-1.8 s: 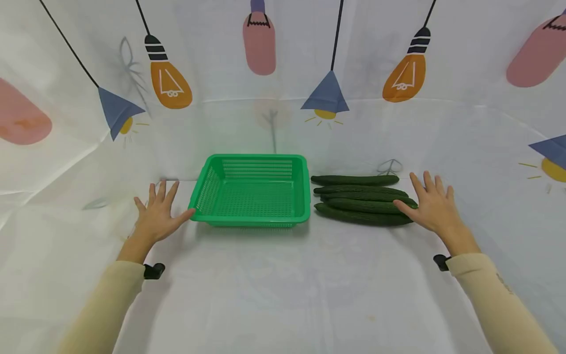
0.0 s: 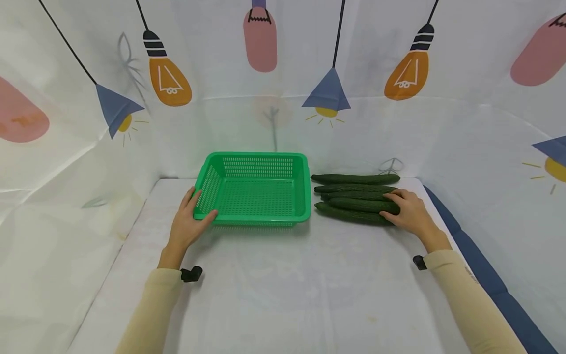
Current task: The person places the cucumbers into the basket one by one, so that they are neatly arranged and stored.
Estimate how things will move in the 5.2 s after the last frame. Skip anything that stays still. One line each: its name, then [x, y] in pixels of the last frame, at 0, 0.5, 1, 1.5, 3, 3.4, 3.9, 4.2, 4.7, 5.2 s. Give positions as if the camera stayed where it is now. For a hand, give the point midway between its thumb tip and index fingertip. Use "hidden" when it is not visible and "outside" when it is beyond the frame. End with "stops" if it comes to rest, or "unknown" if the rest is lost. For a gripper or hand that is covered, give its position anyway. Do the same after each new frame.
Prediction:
short dark green cucumber: [364, 205] [364, 204] [363, 205] [361, 204] [339, 179] [324, 179] [300, 181] [290, 187] [273, 193] [267, 199]
right hand: [387, 207] [386, 209] [386, 208] [382, 209] [358, 186] [343, 185] [319, 184] [307, 189] [288, 193] [281, 200]

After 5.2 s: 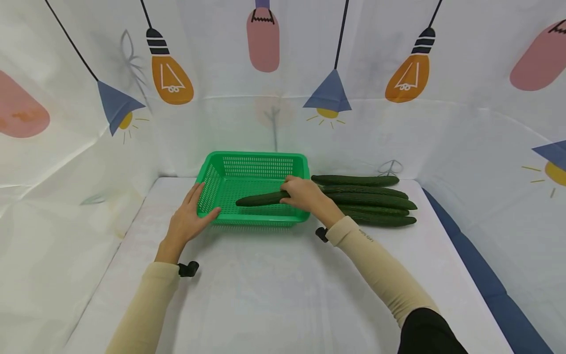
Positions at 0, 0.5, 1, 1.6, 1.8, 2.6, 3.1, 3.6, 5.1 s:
short dark green cucumber: [267, 199] [264, 200] [260, 205] [260, 210] [260, 211] [263, 212] [265, 213] [266, 213] [274, 210]
right hand: [281, 200] [275, 202] [272, 206] [267, 213] [267, 213] [277, 214] [277, 214] [277, 213] [359, 208]

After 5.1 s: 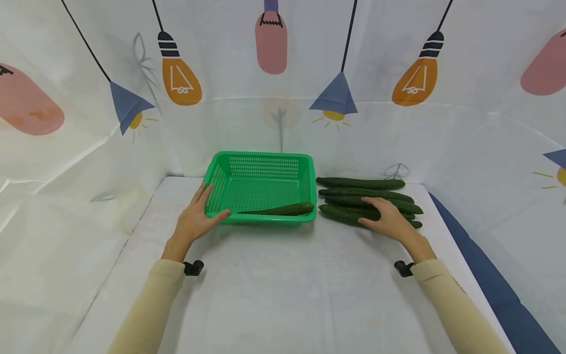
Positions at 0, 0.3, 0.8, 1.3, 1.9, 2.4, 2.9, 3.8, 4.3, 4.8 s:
long tapered dark green cucumber: [368, 202] [367, 201] [366, 202] [366, 201] [366, 202] [366, 200] [364, 195] [360, 184] [354, 176] [333, 174]
right hand: [364, 211] [385, 208] [395, 202] stops

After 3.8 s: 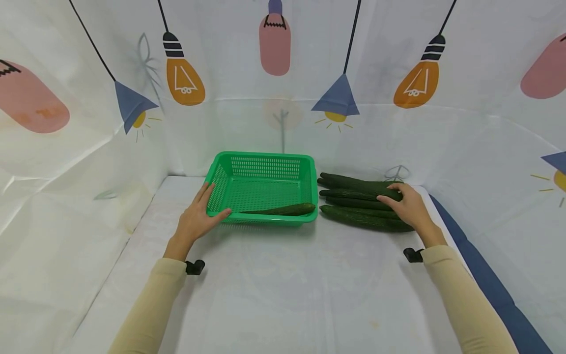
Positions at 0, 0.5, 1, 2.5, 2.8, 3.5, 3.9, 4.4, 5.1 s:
long tapered dark green cucumber: [362, 185] [356, 177] [335, 174] [276, 191] [270, 196] [269, 202] stops
right hand: [388, 193] [380, 186] [358, 179] [293, 189] [289, 195] stops

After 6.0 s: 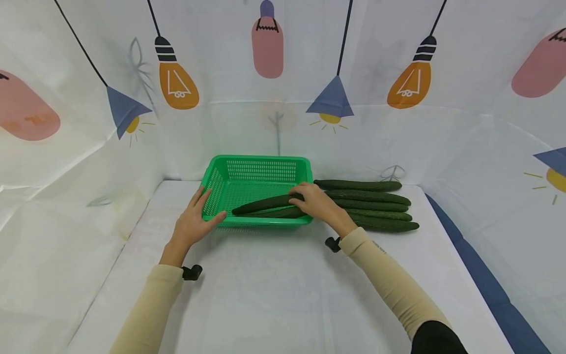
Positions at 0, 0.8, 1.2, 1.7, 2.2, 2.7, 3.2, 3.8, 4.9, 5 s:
right hand: [288, 199] [289, 201] [291, 201] [290, 199] [290, 200] [291, 199] [295, 200] [312, 194] [384, 221] [391, 222]

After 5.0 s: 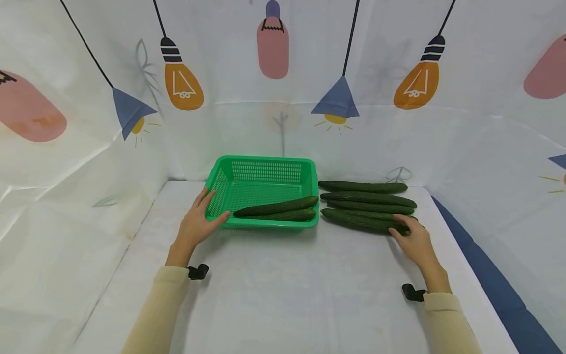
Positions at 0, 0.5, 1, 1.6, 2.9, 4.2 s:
long thick curved green cucumber: [370, 224] [369, 225] [367, 226] [367, 226] [369, 211] [342, 183]
right hand: [397, 225] [406, 230] [397, 233] [393, 236] [402, 221] [375, 190]

